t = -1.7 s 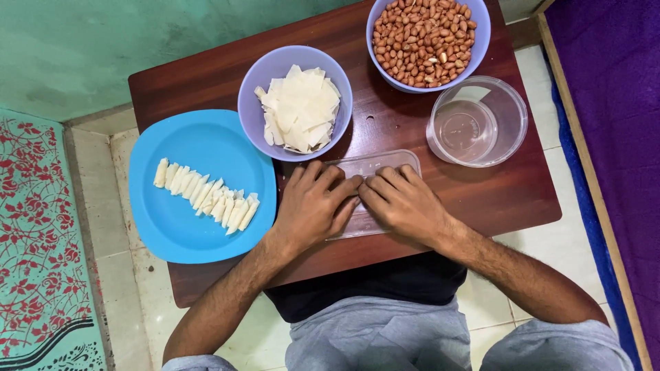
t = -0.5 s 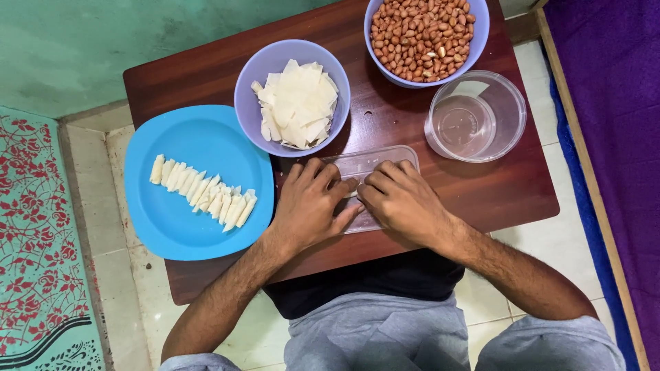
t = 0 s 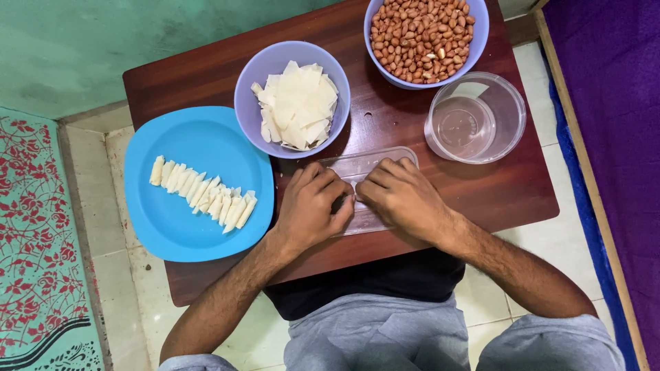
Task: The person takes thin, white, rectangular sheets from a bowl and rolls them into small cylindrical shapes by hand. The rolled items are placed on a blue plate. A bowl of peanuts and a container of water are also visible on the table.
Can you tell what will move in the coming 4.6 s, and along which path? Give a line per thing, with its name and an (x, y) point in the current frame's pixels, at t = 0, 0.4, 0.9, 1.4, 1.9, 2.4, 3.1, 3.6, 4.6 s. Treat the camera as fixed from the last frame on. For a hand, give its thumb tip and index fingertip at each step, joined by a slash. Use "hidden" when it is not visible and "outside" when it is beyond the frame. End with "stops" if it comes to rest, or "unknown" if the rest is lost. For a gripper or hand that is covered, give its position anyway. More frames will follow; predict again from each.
thin white sheet rolled into a small cylinder: (354, 192) (355, 192) (353, 193) (352, 189) (347, 188) (349, 188) (343, 190) (318, 186) (322, 192)
left hand: (352, 193)/(348, 192) (353, 197)/(350, 195) (351, 193)/(344, 192) (347, 192)/(343, 191) (346, 190)/(340, 190) (348, 190)/(343, 189) (337, 189)/(338, 184) (313, 187)/(315, 184) (320, 196)/(319, 191)
right hand: (360, 190)/(370, 196) (362, 192)/(366, 194) (360, 193)/(367, 192) (358, 188)/(366, 189) (356, 186)/(356, 183) (356, 188)/(356, 185) (357, 193)/(351, 192) (324, 187)/(319, 189) (329, 194)/(330, 195)

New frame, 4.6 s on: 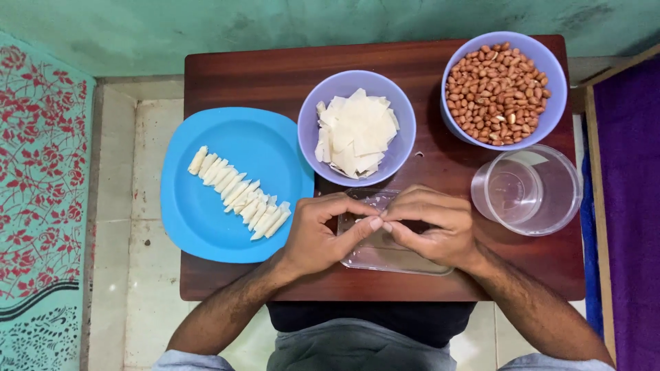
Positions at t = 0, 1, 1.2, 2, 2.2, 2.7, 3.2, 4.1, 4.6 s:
thin white sheet rolled into a small cylinder: (379, 218) (361, 214) (357, 211) (319, 245) (283, 258) (197, 218) (207, 199) (208, 192) (209, 191)
left hand: (377, 222)/(376, 217) (367, 220)/(366, 213) (362, 221)/(365, 210) (324, 253)/(326, 241) (292, 261)/(294, 251) (188, 217)/(182, 211) (192, 199)/(197, 195) (197, 196)/(202, 192) (203, 195)/(205, 192)
right hand: (385, 221)/(386, 223) (379, 217)/(378, 218) (372, 215)/(372, 215) (331, 243)/(330, 241) (293, 257)/(286, 251) (214, 209)/(210, 210) (222, 187)/(218, 188) (227, 177)/(223, 182) (224, 178)/(218, 181)

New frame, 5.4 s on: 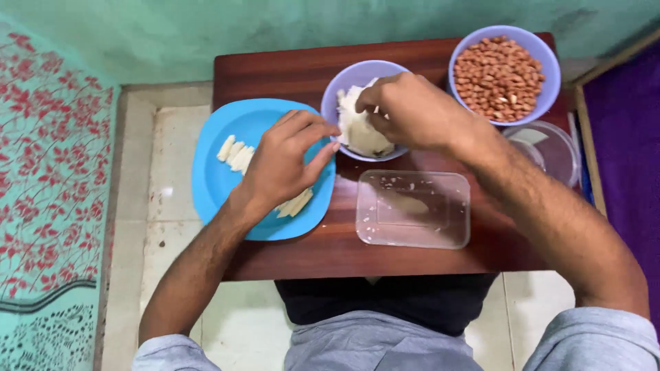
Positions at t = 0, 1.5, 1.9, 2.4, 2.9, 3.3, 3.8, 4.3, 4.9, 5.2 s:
left hand: (334, 144)/(339, 134) (372, 124)/(381, 102) (370, 131)/(382, 97) (370, 134)/(385, 91) (389, 125)/(413, 65) (378, 105)/(376, 99) (376, 105)/(375, 100) (376, 108)/(375, 100) (385, 126)/(391, 107) (380, 145)/(391, 113)
right hand: (374, 119)/(374, 116) (398, 125)/(400, 123) (393, 120)/(394, 118) (394, 123)/(399, 119) (405, 107)/(413, 103) (404, 129)/(410, 126) (391, 141)/(402, 135) (402, 132)/(407, 126) (431, 124)/(425, 117) (431, 128)/(428, 120)

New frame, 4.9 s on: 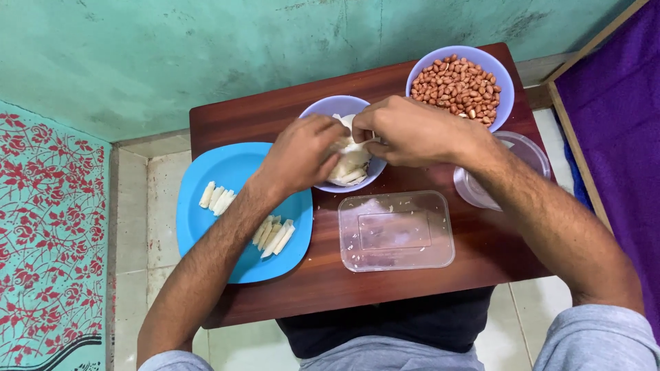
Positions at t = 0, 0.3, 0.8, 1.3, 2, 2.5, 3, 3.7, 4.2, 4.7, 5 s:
broad thin white sheet: (353, 130) (355, 128) (356, 127) (361, 118) (355, 130) (357, 128) (349, 135) (343, 130) (341, 132) (362, 123) (361, 131)
left hand: (339, 155)/(342, 137) (343, 171)/(347, 140) (336, 165)/(345, 143) (335, 155)/(341, 136) (336, 169)/(342, 150) (337, 167)/(340, 143) (332, 135)/(333, 129) (335, 161)/(330, 159) (342, 183)/(336, 175) (339, 157)/(337, 149) (335, 165)/(336, 143)
right hand: (374, 149)/(369, 143) (375, 153)/(373, 146) (379, 151)/(377, 148) (376, 146)/(379, 147) (378, 146)/(374, 144) (382, 139)/(380, 131) (360, 142)/(357, 131) (367, 125)/(361, 120) (369, 131)/(361, 121) (368, 112)/(360, 107) (365, 122)/(360, 119)

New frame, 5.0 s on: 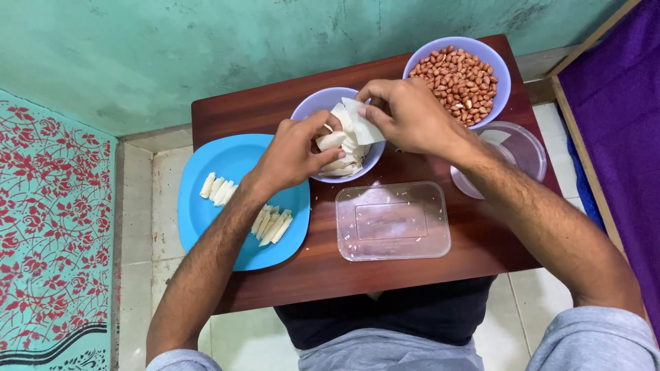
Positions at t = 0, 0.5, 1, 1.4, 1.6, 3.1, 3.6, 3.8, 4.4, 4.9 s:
small white rectangular sheet: (330, 141) (337, 132) (350, 171) (360, 181) (362, 185) (390, 219) (391, 219) (393, 220) (393, 217) (398, 209)
left hand: (335, 156)/(336, 133) (336, 142)/(333, 129) (357, 182)/(349, 170) (356, 197)/(352, 190) (362, 201)/(363, 198) (382, 233)/(385, 215) (383, 232)/(386, 213) (383, 232)/(388, 212) (383, 230)/(386, 207) (394, 238)/(397, 227)
right hand: (366, 112)/(360, 109) (362, 127)/(347, 118) (365, 183)/(361, 171) (372, 195)/(365, 189) (375, 197)/(370, 196) (447, 105)/(433, 91) (463, 95)/(454, 89) (476, 92)/(461, 84) (455, 95)/(454, 97) (480, 100)/(464, 84)

